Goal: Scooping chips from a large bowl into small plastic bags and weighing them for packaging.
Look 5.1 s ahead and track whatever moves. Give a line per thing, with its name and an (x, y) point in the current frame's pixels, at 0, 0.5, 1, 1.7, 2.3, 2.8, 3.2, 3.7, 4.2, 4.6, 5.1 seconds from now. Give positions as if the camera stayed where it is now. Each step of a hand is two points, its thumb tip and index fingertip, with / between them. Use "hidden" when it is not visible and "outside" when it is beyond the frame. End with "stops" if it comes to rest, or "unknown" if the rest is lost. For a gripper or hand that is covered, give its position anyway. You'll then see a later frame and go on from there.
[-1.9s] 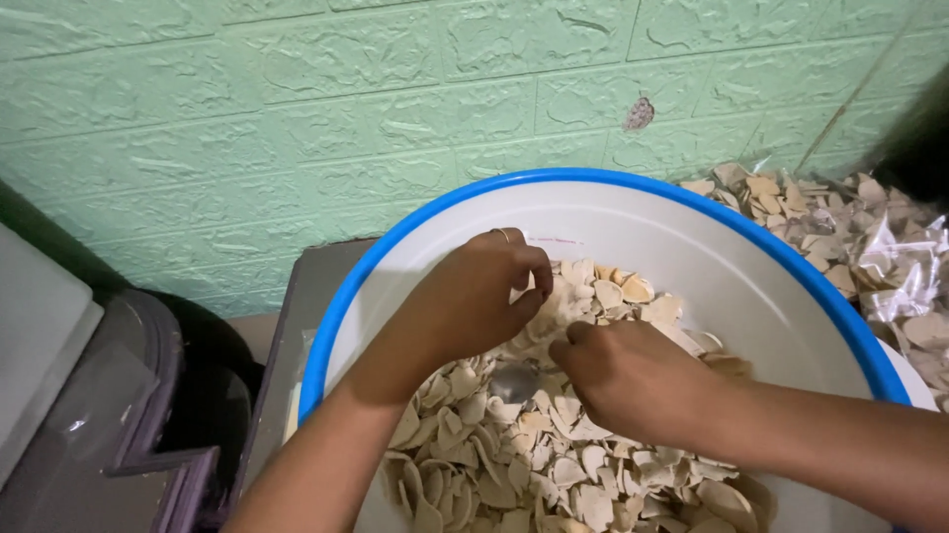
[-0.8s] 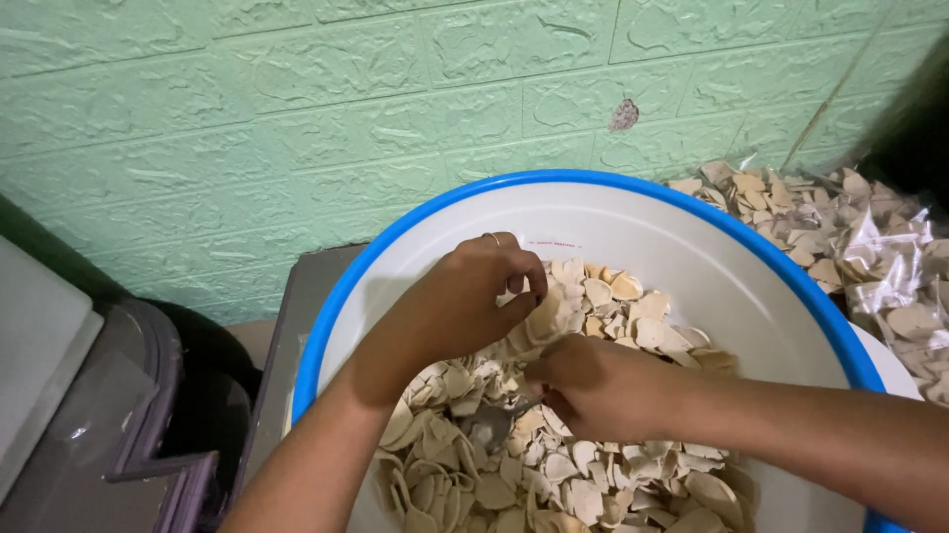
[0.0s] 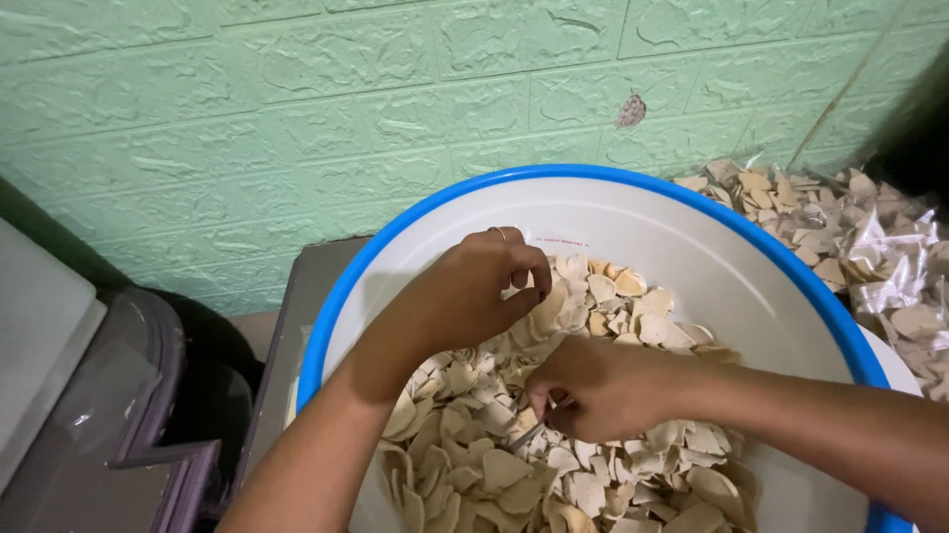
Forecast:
metal spoon: (520, 440) (543, 417) (609, 237) (583, 325) (550, 451) (564, 460) (560, 496) (593, 320) (577, 244) (572, 187) (559, 213)
small clear plastic bag of chips: (546, 303) (538, 307) (548, 298) (531, 301) (541, 310) (541, 311) (540, 314) (543, 304) (552, 308) (560, 306) (567, 300)
left hand: (529, 293)/(541, 301) (531, 298)/(531, 303) (527, 309)/(533, 315) (516, 298)/(520, 305) (525, 306)/(525, 308) (520, 307)/(527, 315) (520, 309)/(525, 315) (523, 310)/(529, 315) (539, 321)/(542, 316) (545, 315)/(549, 307) (552, 311)/(559, 306)
right hand: (553, 413)/(541, 426) (562, 361)/(576, 368) (664, 203)/(696, 227) (629, 290)/(661, 294) (565, 419)/(573, 396) (574, 457)/(575, 430) (559, 461)/(579, 435) (616, 258)/(674, 288) (634, 240)/(652, 243) (634, 225)/(651, 223) (616, 250)/(636, 262)

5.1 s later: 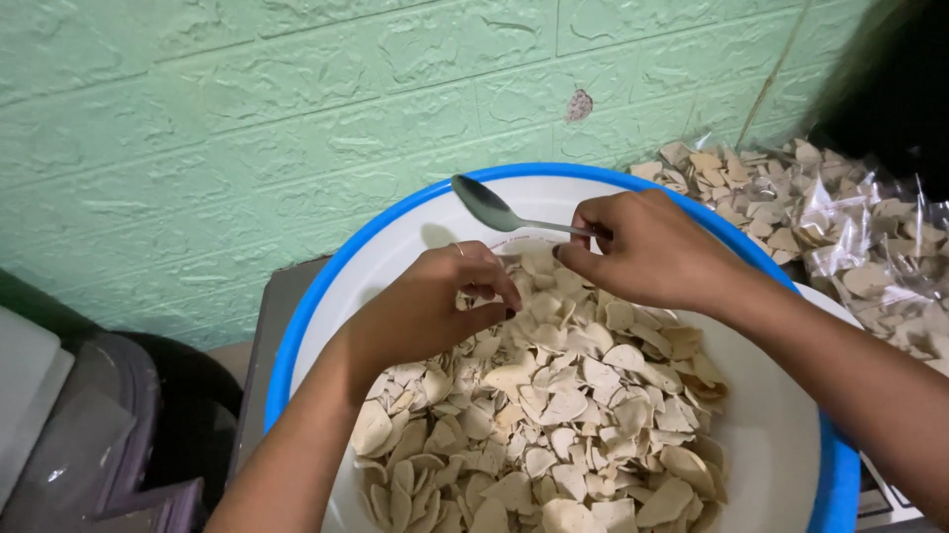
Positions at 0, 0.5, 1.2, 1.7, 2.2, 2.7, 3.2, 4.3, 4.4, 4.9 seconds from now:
metal spoon: (509, 219) (538, 391) (561, 445) (561, 499) (553, 454) (553, 272) (532, 241) (529, 195) (519, 200) (574, 240)
small clear plastic bag of chips: (525, 303) (508, 307) (507, 311) (511, 313) (510, 309) (509, 307) (520, 307) (520, 279) (530, 281) (526, 258)
left hand: (511, 316)/(518, 310) (489, 312)/(493, 309) (490, 314)/(491, 312) (482, 314)/(496, 319) (481, 314)/(496, 321) (488, 315)/(501, 320) (494, 317)/(507, 319) (547, 335)/(523, 236) (555, 334)/(539, 268) (521, 318)/(527, 272)
right hand: (565, 250)/(588, 259) (547, 345)/(587, 328) (552, 423)/(555, 378) (556, 478)/(557, 429) (533, 417)/(584, 384) (583, 228)/(642, 244) (582, 221)/(609, 222) (552, 240)/(553, 250) (555, 232)/(551, 240) (571, 234)/(588, 243)

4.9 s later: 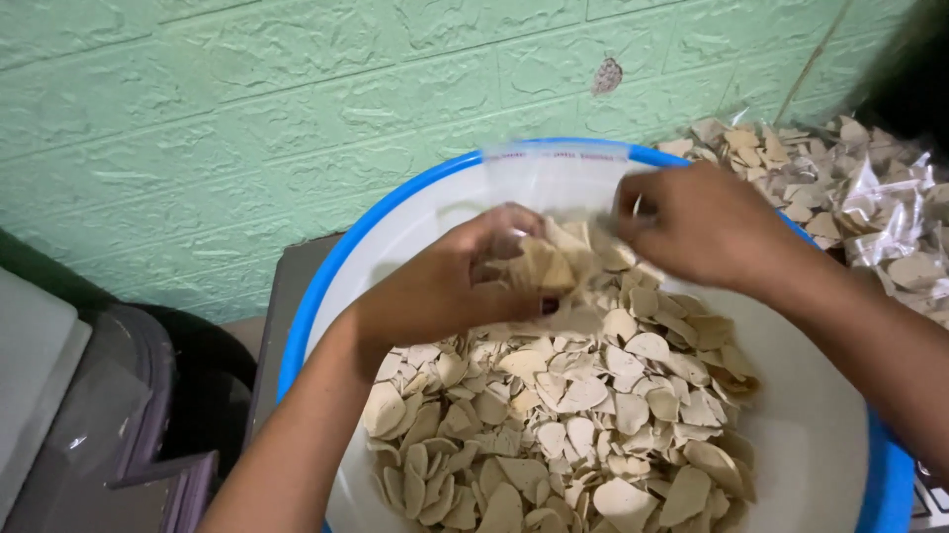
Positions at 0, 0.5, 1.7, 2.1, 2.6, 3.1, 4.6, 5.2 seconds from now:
metal spoon: (605, 225) (528, 414) (521, 450) (528, 468) (565, 414) (536, 381) (605, 53) (525, 364)
small clear plastic bag of chips: (555, 244) (532, 225) (528, 230) (529, 231) (526, 230) (510, 234) (524, 240) (530, 231)
left hand: (551, 311)/(557, 261) (537, 301)/(535, 212) (536, 303)/(531, 216) (536, 303)/(530, 216) (529, 296)/(524, 216) (492, 293)/(501, 230) (531, 318)/(557, 218) (538, 297)/(544, 233)
right hand: (603, 219)/(620, 229) (559, 373)/(574, 364) (555, 409)/(573, 405) (549, 436)/(569, 428) (546, 439)/(566, 432) (564, 305)/(593, 325) (687, 93)/(701, 94) (568, 327)/(579, 330)

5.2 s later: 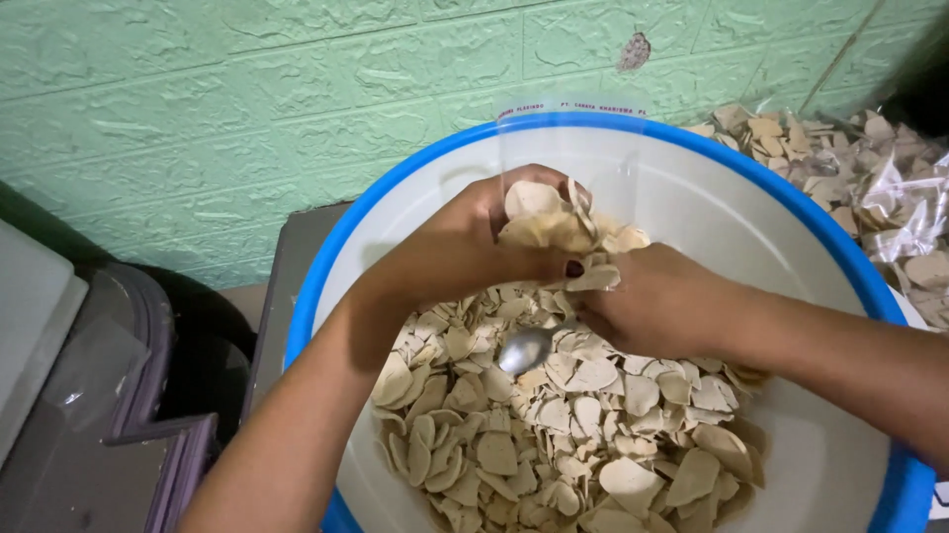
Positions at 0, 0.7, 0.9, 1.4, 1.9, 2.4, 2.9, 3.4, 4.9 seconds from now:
metal spoon: (540, 342) (518, 407) (522, 409) (538, 392) (610, 250) (596, 226) (613, 144) (602, 286) (556, 393)
small clear plastic bag of chips: (565, 203) (556, 190) (557, 191) (536, 181) (521, 263) (537, 269) (548, 269) (565, 275) (568, 240)
left hand: (569, 271)/(577, 206) (576, 256)/(573, 199) (571, 260)/(573, 205) (553, 248)/(545, 179) (491, 318)/(515, 248) (514, 332)/(531, 258) (514, 327)/(532, 293) (542, 336)/(560, 282) (556, 316)/(551, 253)
right hand: (586, 307)/(596, 311) (548, 380)/(568, 383) (550, 382)/(559, 390) (564, 338)/(584, 351) (636, 193)/(697, 222) (627, 209)/(660, 203) (672, 141)/(708, 143) (646, 260)/(655, 261) (588, 358)/(592, 346)

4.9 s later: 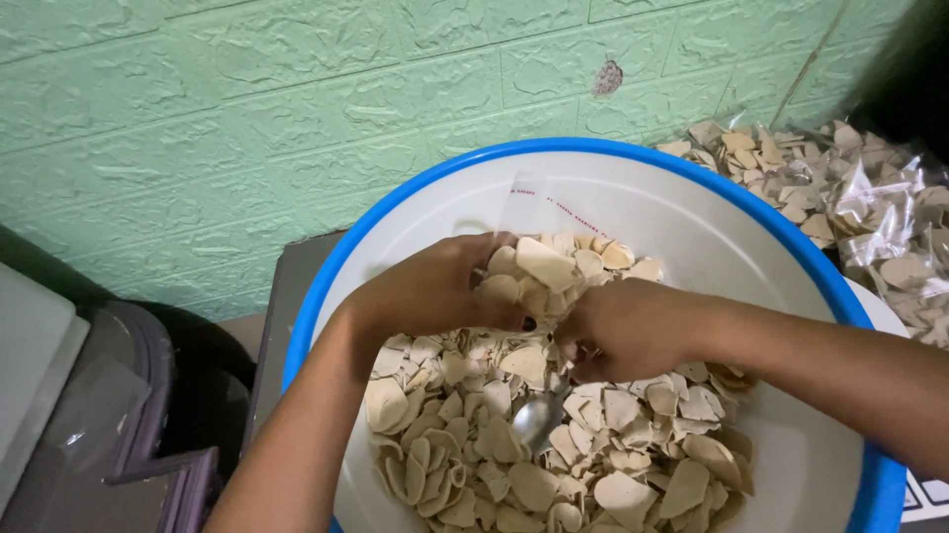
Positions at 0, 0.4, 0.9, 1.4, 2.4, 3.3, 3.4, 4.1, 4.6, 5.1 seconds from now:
metal spoon: (546, 410) (526, 406) (544, 387) (575, 264) (584, 80) (509, 153) (512, 139) (888, 172) (840, 225) (868, 241)
small clear plastic bag of chips: (544, 262) (539, 260) (528, 248) (498, 279) (526, 221) (497, 203) (499, 205) (845, 269) (823, 319) (823, 319)
left hand: (535, 336)/(530, 274) (535, 329)/(534, 268) (528, 307)/(527, 253) (459, 334)/(476, 274) (531, 285)/(545, 205) (525, 255)/(510, 191) (531, 267)/(518, 189) (465, 230)/(471, 178) (453, 235)/(463, 196) (457, 231)/(472, 196)
right hand: (574, 374)/(578, 361) (559, 380)/(568, 366) (563, 324)/(580, 335) (606, 203)/(659, 231) (649, 126)/(669, 121) (542, 230)/(538, 193) (551, 205)/(538, 203) (915, 243)/(880, 255) (860, 273)/(834, 281) (898, 291)/(883, 293)

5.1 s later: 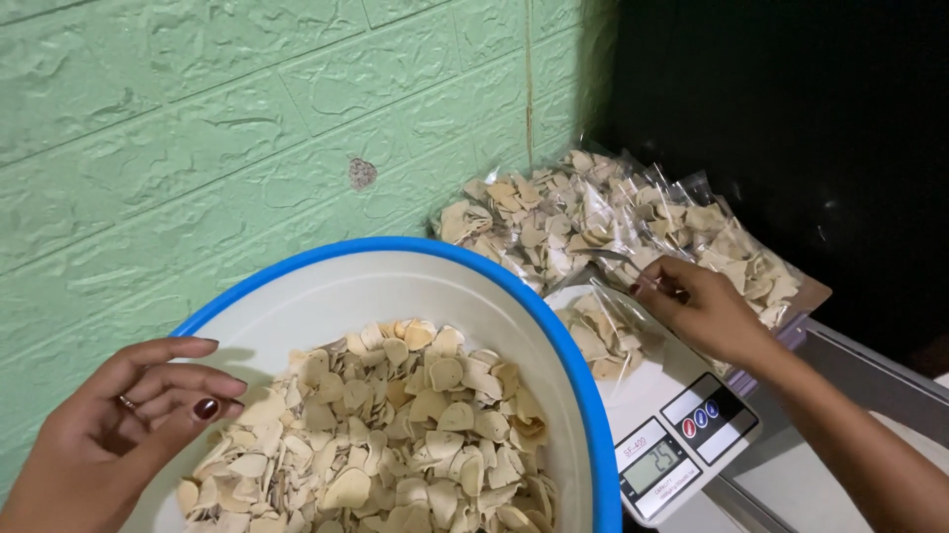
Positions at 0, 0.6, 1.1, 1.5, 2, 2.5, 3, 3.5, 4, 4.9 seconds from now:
metal spoon: (611, 256) (591, 264) (587, 276) (587, 278) (607, 259) (187, 297) (244, 174) (335, 432) (351, 500) (340, 506)
small clear plastic bag of chips: (605, 330) (598, 329) (599, 328) (595, 328) (598, 276) (243, 349) (200, 349) (159, 347) (168, 351) (187, 365)
left hand: (199, 402)/(215, 353) (209, 406)/(217, 353) (218, 401)/(218, 352) (220, 410)/(221, 358) (236, 407)/(237, 351) (241, 441)/(235, 332) (231, 414)/(209, 333) (189, 415)/(177, 332) (192, 420)/(178, 329) (212, 437)/(196, 346)
right hand: (644, 291)/(638, 294) (606, 303)/(614, 309) (600, 316)/(613, 319) (600, 321)/(613, 322) (631, 275)/(627, 273) (272, 323)/(283, 333) (317, 227)/(302, 226) (359, 388)/(371, 396) (370, 461)/(377, 465) (337, 459)/(367, 453)

